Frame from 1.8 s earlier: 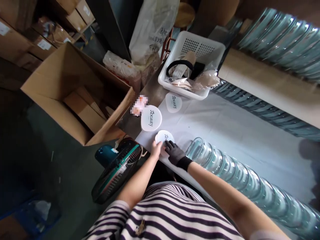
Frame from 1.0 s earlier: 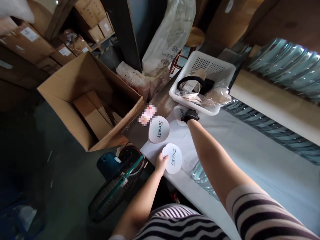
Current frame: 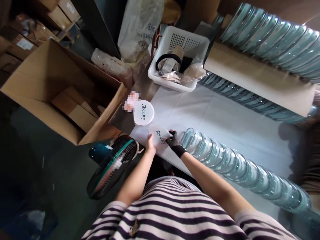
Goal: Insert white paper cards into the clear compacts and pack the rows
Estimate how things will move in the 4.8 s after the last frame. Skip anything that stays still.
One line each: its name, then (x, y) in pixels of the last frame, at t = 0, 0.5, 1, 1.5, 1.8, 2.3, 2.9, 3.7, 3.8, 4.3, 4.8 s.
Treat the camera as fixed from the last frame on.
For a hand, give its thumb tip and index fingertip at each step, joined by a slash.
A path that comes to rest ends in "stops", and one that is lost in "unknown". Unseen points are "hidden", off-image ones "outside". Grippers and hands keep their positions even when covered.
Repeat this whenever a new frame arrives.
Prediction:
stack of white paper cards: (161, 138) (159, 140) (158, 139) (207, 159) (256, 199) (304, 229) (300, 209) (291, 197) (290, 192) (315, 191) (314, 190)
white paper card: hidden hidden hidden hidden hidden hidden hidden outside outside (303, 228) (300, 213)
left hand: (152, 133)/(155, 131) (154, 142)/(155, 135) (157, 138)/(155, 134) (197, 157)/(194, 151) (257, 195)/(244, 185) outside/(296, 220) outside/(296, 202) (295, 202)/(283, 189) (291, 195)/(283, 182) (317, 193)/(308, 183) (316, 193)/(305, 183)
right hand: (166, 137)/(166, 131) (161, 144)/(161, 135) (164, 142)/(161, 140) (227, 163)/(217, 162) (287, 206)/(261, 195) outside/(293, 218) outside/(313, 206) outside/(317, 221) outside outside/(299, 235) (307, 222)/(297, 217)

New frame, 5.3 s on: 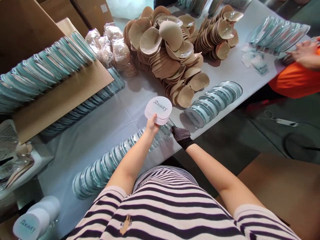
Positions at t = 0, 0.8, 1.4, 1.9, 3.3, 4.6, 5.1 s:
stack of white paper cards: (158, 110) (164, 112) (154, 121) (149, 116) (150, 117) (139, 124) (139, 124)
white paper card: hidden hidden (170, 114) (167, 140) hidden hidden hidden
left hand: (157, 113)/(155, 109) (162, 115)/(161, 112) (154, 120)/(151, 116) (147, 119)/(144, 116) (149, 120)/(146, 117) (137, 127)/(134, 124) (138, 127)/(135, 124)
right hand: (173, 129)/(172, 130) (171, 124)/(171, 128) (180, 121)/(178, 119) (172, 143)/(172, 142) (167, 121)/(166, 116) (159, 144)/(160, 143) (151, 146)/(151, 143)

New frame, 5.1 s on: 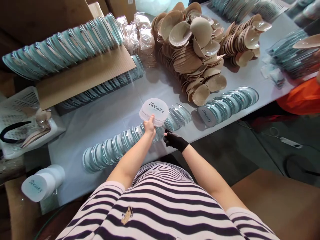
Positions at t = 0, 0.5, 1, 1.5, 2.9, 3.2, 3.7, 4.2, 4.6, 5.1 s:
stack of white paper cards: (154, 111) (155, 112) (140, 121) (139, 115) (145, 118) (146, 118) (134, 127) (135, 118) stops
white paper card: hidden hidden (148, 119) (168, 145) hidden hidden hidden hidden hidden hidden
white paper card: hidden hidden hidden hidden hidden hidden (143, 124) (156, 151) (148, 138) hidden
left hand: (154, 114)/(151, 111) (155, 114)/(152, 112) (147, 123)/(144, 120) (137, 119)/(135, 116) (144, 121)/(141, 117) (145, 121)/(143, 118) (141, 128)/(139, 125) (133, 121)/(131, 118) stops
right hand: (163, 135)/(162, 133) (166, 130)/(168, 132) (156, 126)/(155, 119) (175, 153)/(176, 149) (154, 134)/(152, 136) (162, 121)/(163, 117) (149, 130)/(151, 126) (161, 157)/(161, 152) (151, 141)/(154, 139) (150, 143)/(149, 142)

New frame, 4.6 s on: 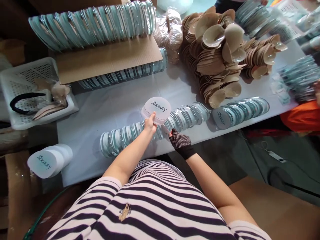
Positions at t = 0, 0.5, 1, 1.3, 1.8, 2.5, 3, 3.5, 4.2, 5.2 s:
stack of white paper cards: (157, 110) (157, 109) (157, 112) (149, 119) (143, 125) (143, 109) (146, 110) (146, 111) (148, 112) (134, 117)
white paper card: hidden hidden hidden (160, 116) (154, 123) (164, 149) (156, 135) (156, 133) hidden hidden
left hand: (154, 112)/(152, 109) (155, 112)/(152, 109) (157, 115)/(154, 112) (156, 121)/(154, 119) (151, 127)/(148, 123) (141, 112)/(139, 109) (144, 113)/(141, 111) (145, 114)/(143, 111) (146, 115)/(144, 113) (132, 119)/(129, 116)
right hand: (169, 133)/(171, 132) (165, 136)/(163, 135) (171, 116)/(174, 108) (164, 121)/(173, 111) (160, 129)/(166, 118) (173, 151)/(173, 150) (163, 142)/(163, 143) (160, 137)/(160, 137) (155, 130)/(155, 133) (152, 152)/(153, 148)

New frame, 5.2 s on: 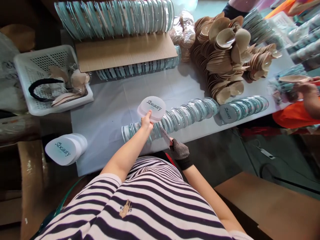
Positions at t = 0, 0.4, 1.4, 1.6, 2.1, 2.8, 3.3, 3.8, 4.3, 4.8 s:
stack of white paper cards: (152, 109) (153, 109) (156, 109) (149, 114) (142, 110) (144, 110) (143, 110) (143, 110) (134, 118) (136, 114)
white paper card: (166, 137) (164, 128) hidden hidden hidden hidden hidden hidden hidden hidden
white paper card: hidden hidden hidden (160, 112) (163, 142) (156, 132) hidden hidden hidden hidden
white paper card: hidden hidden hidden hidden hidden hidden hidden hidden (146, 117) (151, 146)
left hand: (150, 110)/(147, 108) (152, 110)/(148, 108) (156, 111)/(153, 110) (155, 115)/(152, 113) (142, 111)/(139, 110) (143, 112)/(140, 110) (142, 111)/(140, 111) (143, 112)/(140, 111) (143, 119)/(140, 117) (132, 114)/(130, 113)
right hand: (170, 142)/(169, 139) (166, 132)/(166, 132) (173, 116)/(173, 111) (166, 119)/(169, 109) (169, 148)/(168, 144) (158, 135)/(160, 135) (155, 134)/(155, 134) (154, 126)/(155, 129) (152, 123)/(153, 118) (156, 153)/(155, 149)

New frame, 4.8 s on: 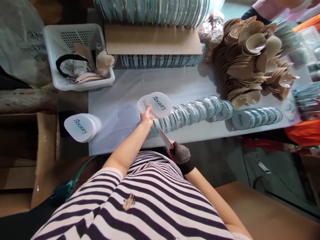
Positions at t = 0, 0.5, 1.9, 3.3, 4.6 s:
stack of white paper cards: (154, 105) (155, 104) (151, 104) (145, 110) (148, 106)
left hand: (151, 105)/(148, 103) (151, 105)/(149, 103) (146, 105)/(146, 103) (151, 110)/(148, 108) (143, 108)/(141, 105)
right hand: (170, 146)/(168, 141) (160, 131)/(162, 129) (158, 128)/(155, 127) (170, 113)/(170, 112) (154, 136)/(154, 136)

